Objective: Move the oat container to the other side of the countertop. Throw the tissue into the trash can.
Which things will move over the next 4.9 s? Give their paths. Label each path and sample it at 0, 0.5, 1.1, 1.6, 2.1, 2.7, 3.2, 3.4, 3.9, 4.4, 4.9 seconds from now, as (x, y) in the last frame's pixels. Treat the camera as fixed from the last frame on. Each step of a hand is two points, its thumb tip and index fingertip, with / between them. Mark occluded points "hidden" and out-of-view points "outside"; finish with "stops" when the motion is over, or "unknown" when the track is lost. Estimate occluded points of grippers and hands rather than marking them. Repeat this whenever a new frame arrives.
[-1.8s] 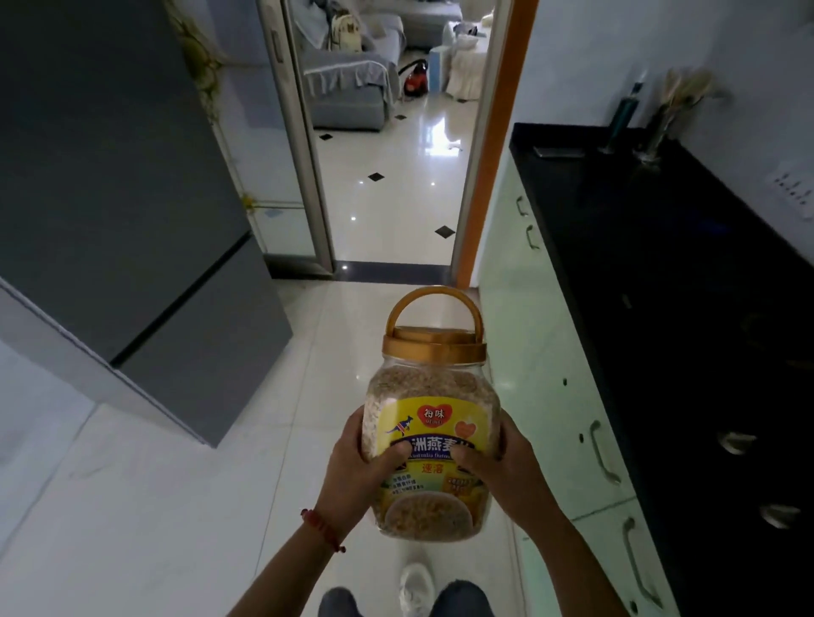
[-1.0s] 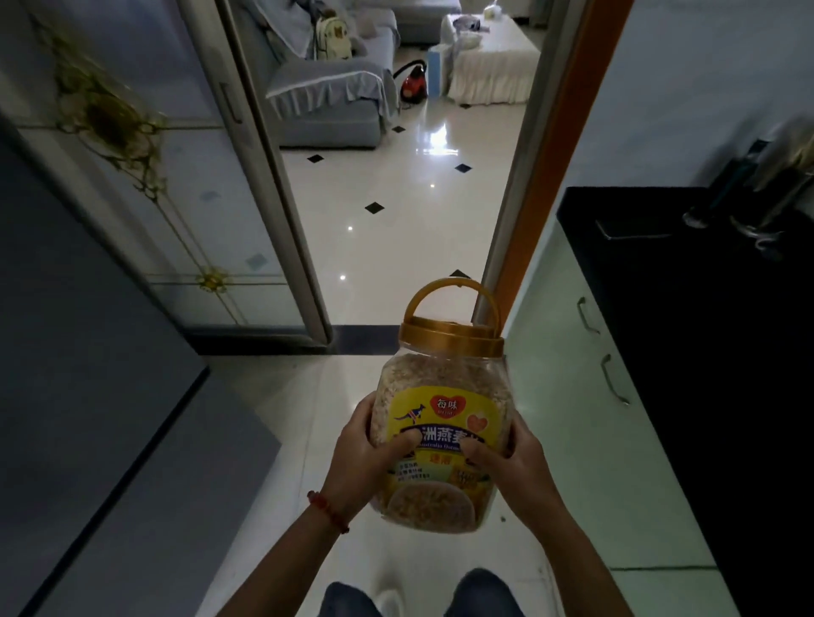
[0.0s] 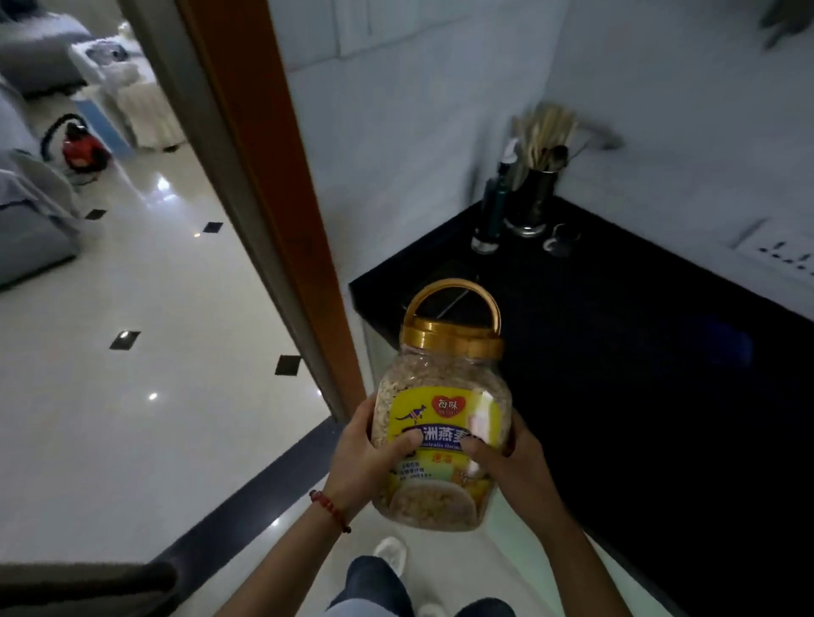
oat container with gold lid and yellow label: (441, 425) (534, 375) (605, 299) (625, 271) (645, 241) (644, 236) (644, 236) (644, 236) hidden hidden hidden
left hand: (431, 438)/(401, 395) (514, 374)/(509, 346) (590, 300)/(582, 282) (604, 278)/(610, 248) (617, 255)/(613, 228) (613, 256)/(611, 248) (655, 391)/(659, 392) (677, 499)/(683, 504) outside outside unknown
right hand: (456, 455)/(468, 399) (542, 386)/(566, 374) (617, 302)/(632, 299) (613, 293)/(661, 277) (634, 265)/(688, 233) (661, 291)/(684, 293) (709, 520)/(730, 537) outside outside outside unknown

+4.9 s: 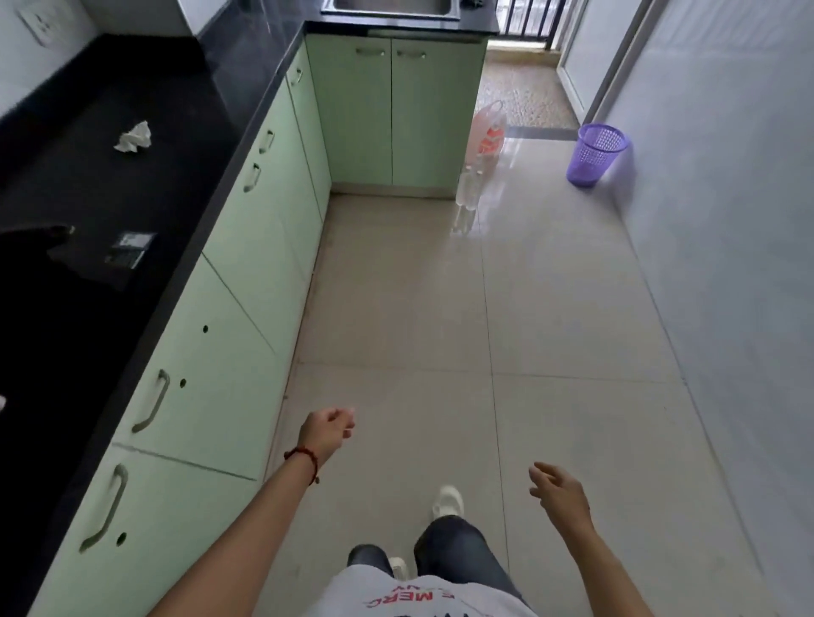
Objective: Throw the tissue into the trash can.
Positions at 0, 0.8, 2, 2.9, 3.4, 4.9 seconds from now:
crumpled white tissue: (134, 137) (134, 137) (134, 137) (154, 136) (261, 74) (608, 67)
left hand: (352, 410)/(357, 422) (338, 257)/(343, 260) (219, 158)/(201, 171) (197, 158)/(194, 183) (226, 116)/(221, 137) (531, 69)/(532, 69)
right hand: (529, 471)/(531, 470) (459, 194)/(457, 199) (206, 71)/(202, 77) (154, 132)/(145, 134) (261, 83)/(259, 78) (604, 84)/(605, 87)

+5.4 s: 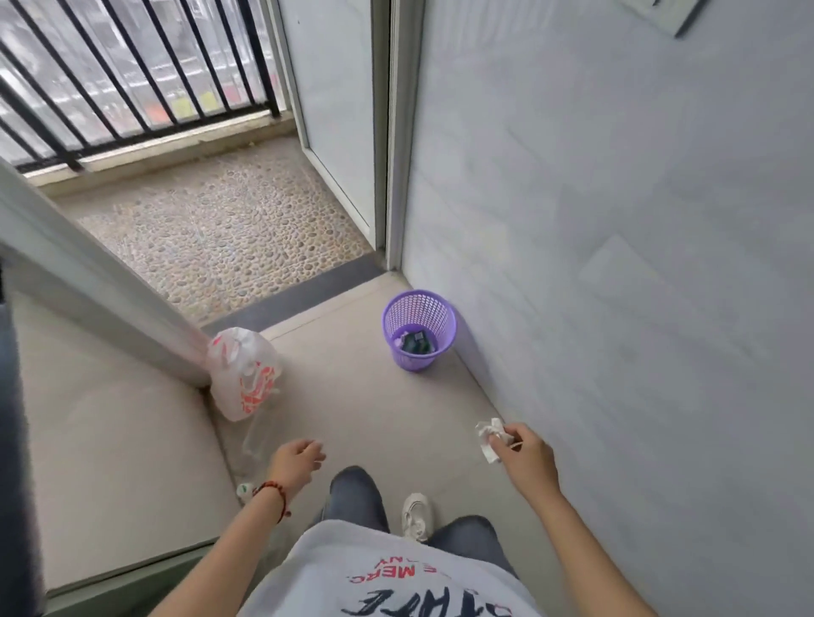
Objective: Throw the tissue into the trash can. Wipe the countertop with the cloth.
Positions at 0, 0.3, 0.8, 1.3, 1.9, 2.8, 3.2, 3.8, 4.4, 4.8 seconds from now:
crumpled white tissue: (492, 438) (464, 336) (428, 260) (421, 255) (416, 253) hidden hidden hidden hidden hidden
left hand: (320, 443)/(327, 449) (304, 396)/(310, 403) (329, 266)/(330, 275) (337, 289)/(341, 296) (348, 262)/(349, 271) (525, 403)/(519, 408) (610, 562)/(594, 556) outside outside unknown
right hand: (487, 436)/(496, 440) (462, 348)/(469, 350) (429, 280)/(435, 284) (425, 273)/(433, 280) (462, 299)/(472, 307) outside outside outside outside unknown

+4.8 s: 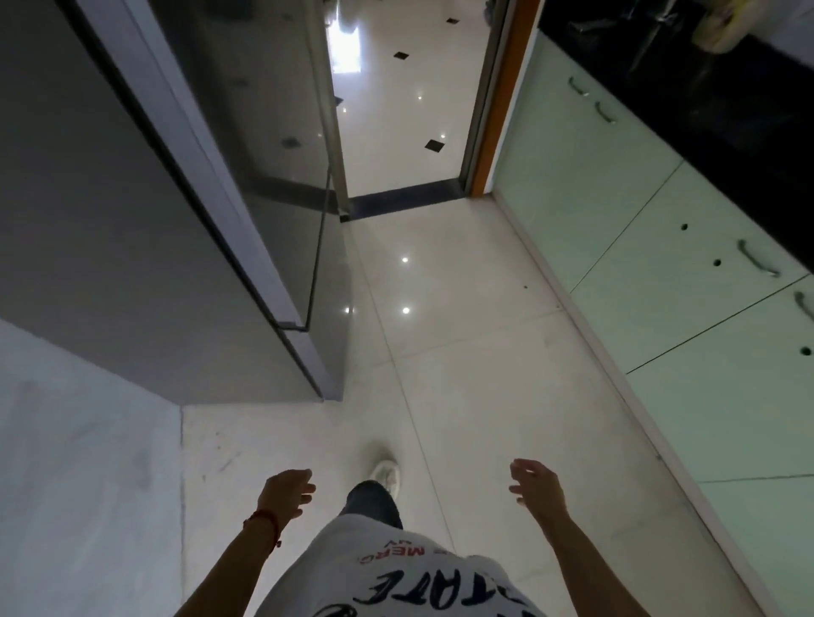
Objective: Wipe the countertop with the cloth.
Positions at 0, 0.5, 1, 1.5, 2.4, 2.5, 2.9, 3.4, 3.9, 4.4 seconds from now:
folded blue cloth: hidden (745, 73) (745, 73) (745, 73) (745, 73) (745, 73) (745, 73) (743, 73) (730, 72) (715, 130)
left hand: (311, 473)/(314, 478) (401, 263)/(404, 268) (445, 203)/(442, 213) (509, 122)/(505, 133) (644, 67)/(646, 70) (654, 65)/(655, 67) (669, 69)/(671, 67) (671, 66)/(657, 81) (666, 71)/(662, 78) (700, 83)/(685, 108)
right hand: (510, 466)/(507, 465) (534, 350)/(531, 355) (569, 216)/(566, 220) (595, 174)/(592, 174) (707, 99)/(710, 87) (717, 89)/(717, 84) (752, 62)/(759, 70) (743, 71)/(761, 84) (735, 72)/(755, 81) (718, 132)/(732, 141)

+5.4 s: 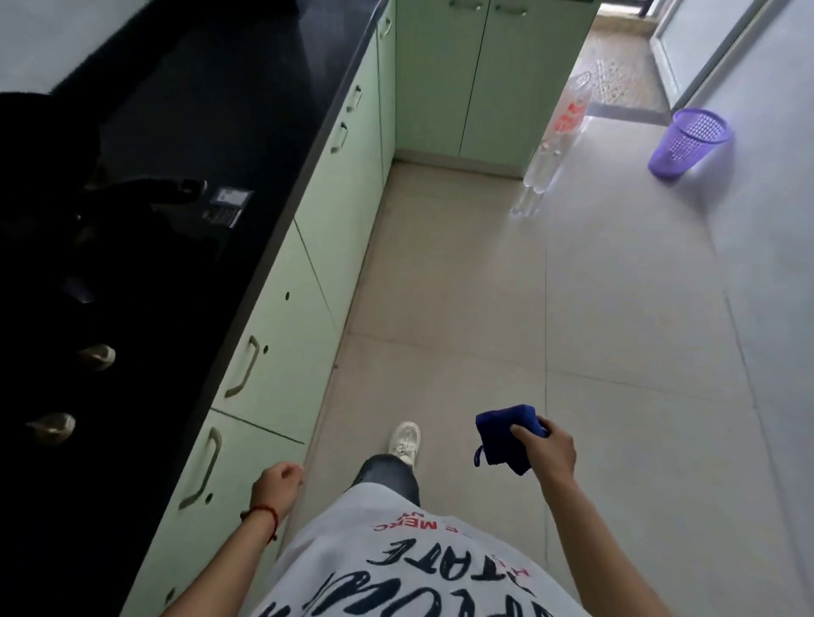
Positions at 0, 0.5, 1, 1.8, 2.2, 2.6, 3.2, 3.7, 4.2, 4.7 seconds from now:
folded blue cloth: (507, 436) (537, 314) (532, 163) (422, 26) (345, 12) (332, 20) (295, 26) (285, 60) (256, 67) (236, 26)
left hand: (301, 473)/(307, 484) (402, 252)/(407, 254) (414, 186)/(422, 185) (359, 32)/(354, 45) (325, 85)/(303, 91) (315, 73)/(299, 100) (301, 71)/(285, 104) (285, 82)/(273, 115) (284, 87)/(275, 119) (277, 62)/(270, 93)
right hand: (512, 428)/(523, 415) (544, 304)/(554, 305) (535, 154)/(539, 154) (424, 23)/(422, 18) (341, 6)/(334, 4) (333, 24)/(326, 29) (302, 29)/(284, 30) (294, 62)/(273, 62) (260, 67)/(236, 71) (238, 32)/(221, 22)

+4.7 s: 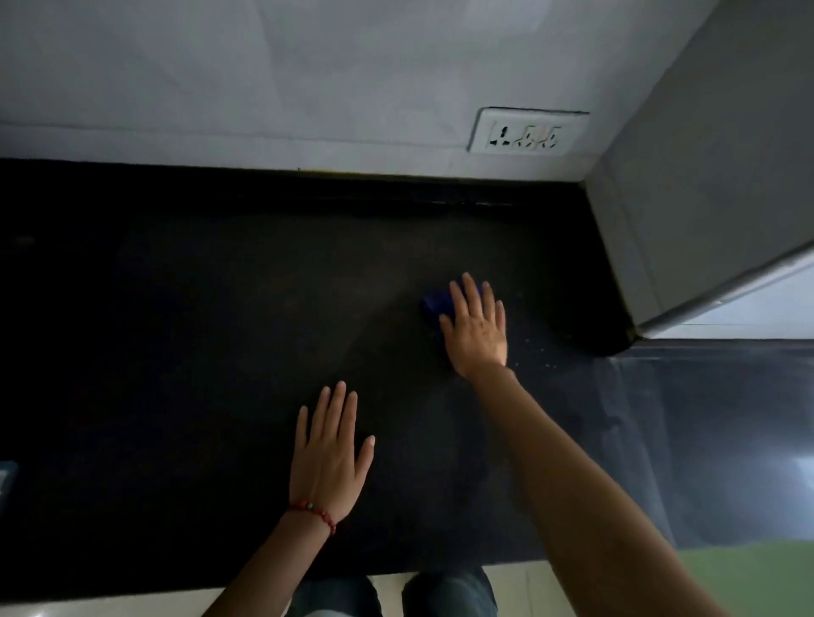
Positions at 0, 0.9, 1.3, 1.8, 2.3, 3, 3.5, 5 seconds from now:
folded blue cloth: (449, 309) (473, 366) (539, 354) (506, 368) (454, 442) (418, 491) outside outside
left hand: (367, 422)/(346, 406) (377, 424)/(349, 400) (370, 430)/(340, 408) (355, 459)/(325, 439) (329, 488)/(304, 462) (302, 595)/(278, 540) outside outside
right hand: (444, 314)/(456, 280) (480, 386)/(475, 350) (539, 365)/(543, 333) (498, 392)/(508, 354) (461, 459)/(455, 406) (414, 483)/(427, 454) outside outside

